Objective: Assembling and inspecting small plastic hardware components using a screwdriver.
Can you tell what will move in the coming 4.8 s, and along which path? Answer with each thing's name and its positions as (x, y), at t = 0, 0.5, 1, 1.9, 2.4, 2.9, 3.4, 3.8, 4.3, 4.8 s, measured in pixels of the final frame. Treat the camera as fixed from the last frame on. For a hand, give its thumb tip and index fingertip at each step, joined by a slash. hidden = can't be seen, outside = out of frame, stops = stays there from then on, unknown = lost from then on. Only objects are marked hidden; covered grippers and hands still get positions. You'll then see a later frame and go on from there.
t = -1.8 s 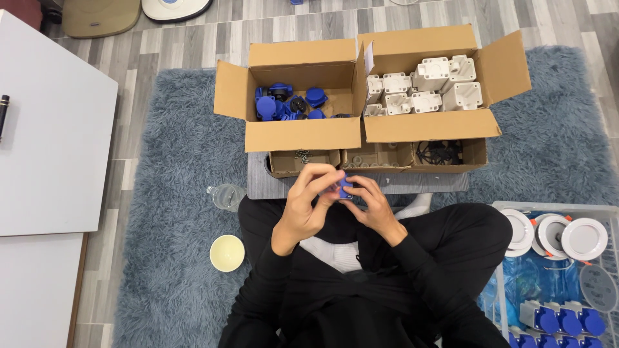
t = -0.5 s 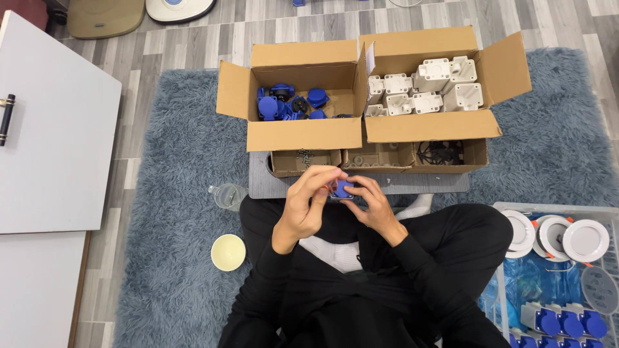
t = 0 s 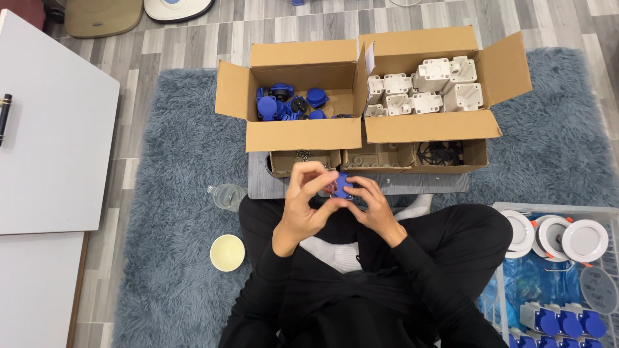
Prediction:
orange-handled screwdriver: (330, 188) (330, 187) (265, 170) (273, 168) (249, 178) (244, 187) (245, 187) (248, 187) (250, 187) (257, 184)
small metal screw: hidden hidden hidden hidden (293, 159) (315, 170) (319, 171) (325, 172) (336, 174) (338, 177)
left hand: (345, 197)/(340, 170) (346, 197)/(341, 167) (277, 170)/(237, 158) (288, 170)/(262, 159) (261, 178)/(215, 179) (244, 187)/(184, 188) (242, 188)/(183, 189) (244, 189)/(186, 187) (246, 189)/(188, 186) (254, 187)/(196, 182)
right hand: (343, 200)/(344, 187) (344, 199)/(344, 187) (343, 198)/(345, 187) (344, 198)/(345, 187) (340, 198)/(343, 185) (323, 171)/(318, 162) (324, 174)/(325, 163) (329, 176)/(328, 169) (340, 173)/(341, 170) (343, 178)/(345, 173)

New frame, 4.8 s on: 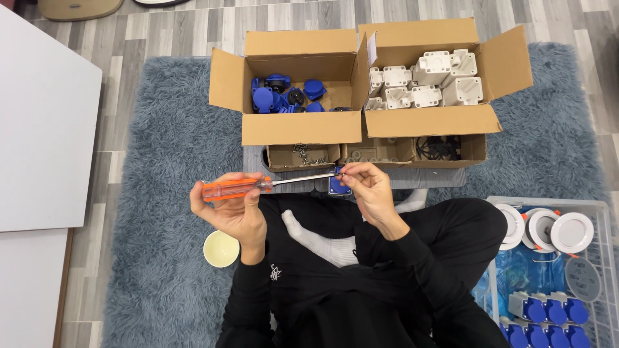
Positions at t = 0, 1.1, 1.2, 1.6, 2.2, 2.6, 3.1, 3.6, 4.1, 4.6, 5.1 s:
orange-handled screwdriver: (259, 185) (264, 186) (264, 187) (259, 185) (259, 178) (270, 175) (283, 170) (302, 166) (323, 165) stops
small metal screw: (339, 174) (343, 178) (343, 178) (336, 177) (325, 175) (327, 177) (328, 176) hidden hidden hidden hidden
left hand: (256, 187)/(194, 183) (263, 186)/(201, 181) (263, 186)/(201, 180) (258, 185)/(194, 179) (268, 177)/(209, 165) (280, 176)/(228, 159) (292, 173)/(247, 152) (318, 168)/(285, 141) (330, 167)/(331, 144) (328, 168)/(335, 147) (337, 175)/(333, 146)
right hand: (345, 175)/(347, 170) (344, 180)/(349, 174) (343, 180)/(349, 175) (336, 187)/(340, 170) (331, 196)/(330, 193) (332, 193)/(331, 192) (335, 192)/(339, 194) (336, 194)/(341, 197) stops

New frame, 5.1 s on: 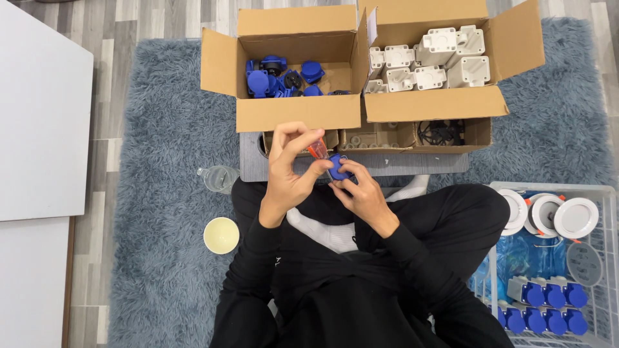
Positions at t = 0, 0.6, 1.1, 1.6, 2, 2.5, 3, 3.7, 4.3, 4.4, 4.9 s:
left hand: (329, 158)/(324, 128) (319, 150)/(322, 125) (316, 152)/(322, 126) (328, 154)/(321, 126) (328, 155)/(321, 126) (324, 152)/(318, 125) (321, 149)/(317, 123) (325, 154)/(317, 123) stops

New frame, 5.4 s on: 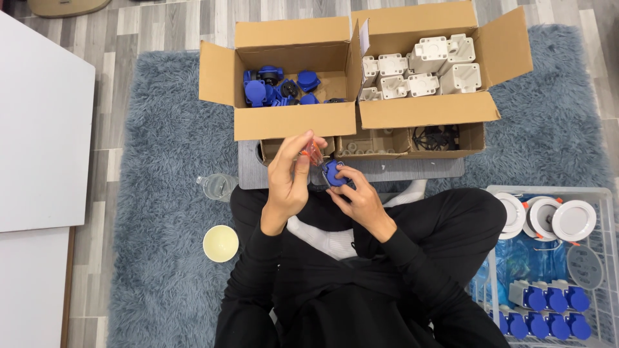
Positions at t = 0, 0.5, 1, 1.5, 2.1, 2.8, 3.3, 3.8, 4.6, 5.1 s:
white socket box with blue cap: (335, 174) (334, 175) (334, 175) (334, 174) (333, 174) (334, 174) (332, 174) (336, 175) (347, 224) (339, 239)
orange-handled screwdriver: (312, 154) (313, 154) (312, 155) (311, 154) (312, 156) (311, 156) (306, 155) (354, 260) (340, 287) (340, 287)
left hand: (313, 156)/(317, 133) (320, 160)/(316, 133) (323, 160)/(314, 134) (320, 159)/(316, 136) (312, 158)/(314, 133) (313, 159)/(316, 135) (316, 163)/(305, 130) (353, 271)/(370, 248) (320, 220)/(336, 214) (330, 238)/(331, 216)
right hand: (329, 188)/(333, 190) (329, 189)/(333, 189) (329, 189)/(333, 190) (329, 188)/(333, 189) (328, 188)/(333, 189) (328, 187)/(332, 188) (329, 187)/(333, 188) (327, 188)/(342, 169) (347, 239)/(353, 208) (341, 253)/(343, 221)

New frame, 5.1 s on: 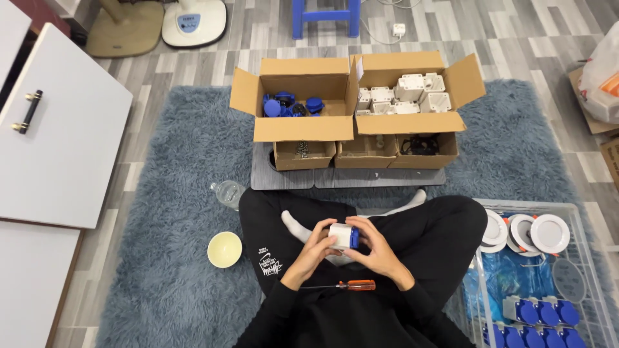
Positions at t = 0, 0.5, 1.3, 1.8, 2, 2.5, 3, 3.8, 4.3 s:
white socket box with blue cap: (343, 237) (345, 238) (347, 234) (351, 227) (351, 228) (348, 230) (351, 224) stops
left hand: (335, 234)/(336, 218) (340, 243)/(339, 224) (338, 226)/(345, 216) (347, 235)/(345, 212) (343, 226)/(343, 212) (342, 224)/(347, 217) (348, 231)/(347, 212) (345, 223)/(347, 210) (344, 221)/(347, 209)
right hand: (345, 250)/(347, 221) (347, 251)/(350, 226) (349, 242)/(350, 221) (353, 231)/(354, 212) (351, 238)/(354, 214) (349, 240)/(351, 214) (355, 230)/(354, 214) (348, 238)/(353, 209) (351, 235)/(355, 209)

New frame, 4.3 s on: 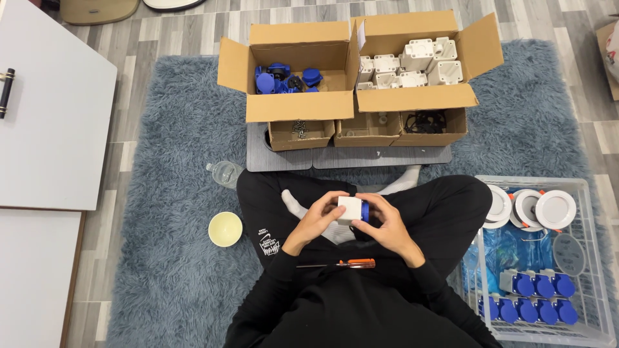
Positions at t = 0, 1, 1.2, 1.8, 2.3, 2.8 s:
white socket box with blue cap: (352, 210) (352, 210) (353, 215) (354, 211) (355, 214) (372, 229)
left hand: (345, 209)/(347, 195) (349, 217)/(348, 192) (339, 203)/(349, 197) (353, 231)/(350, 197) (352, 227)/(349, 199) (360, 249)/(365, 216)
right hand: (352, 223)/(356, 196) (357, 220)/(359, 196) (357, 223)/(358, 200) (357, 226)/(360, 197) (358, 229)/(359, 200) (377, 239)/(378, 216)

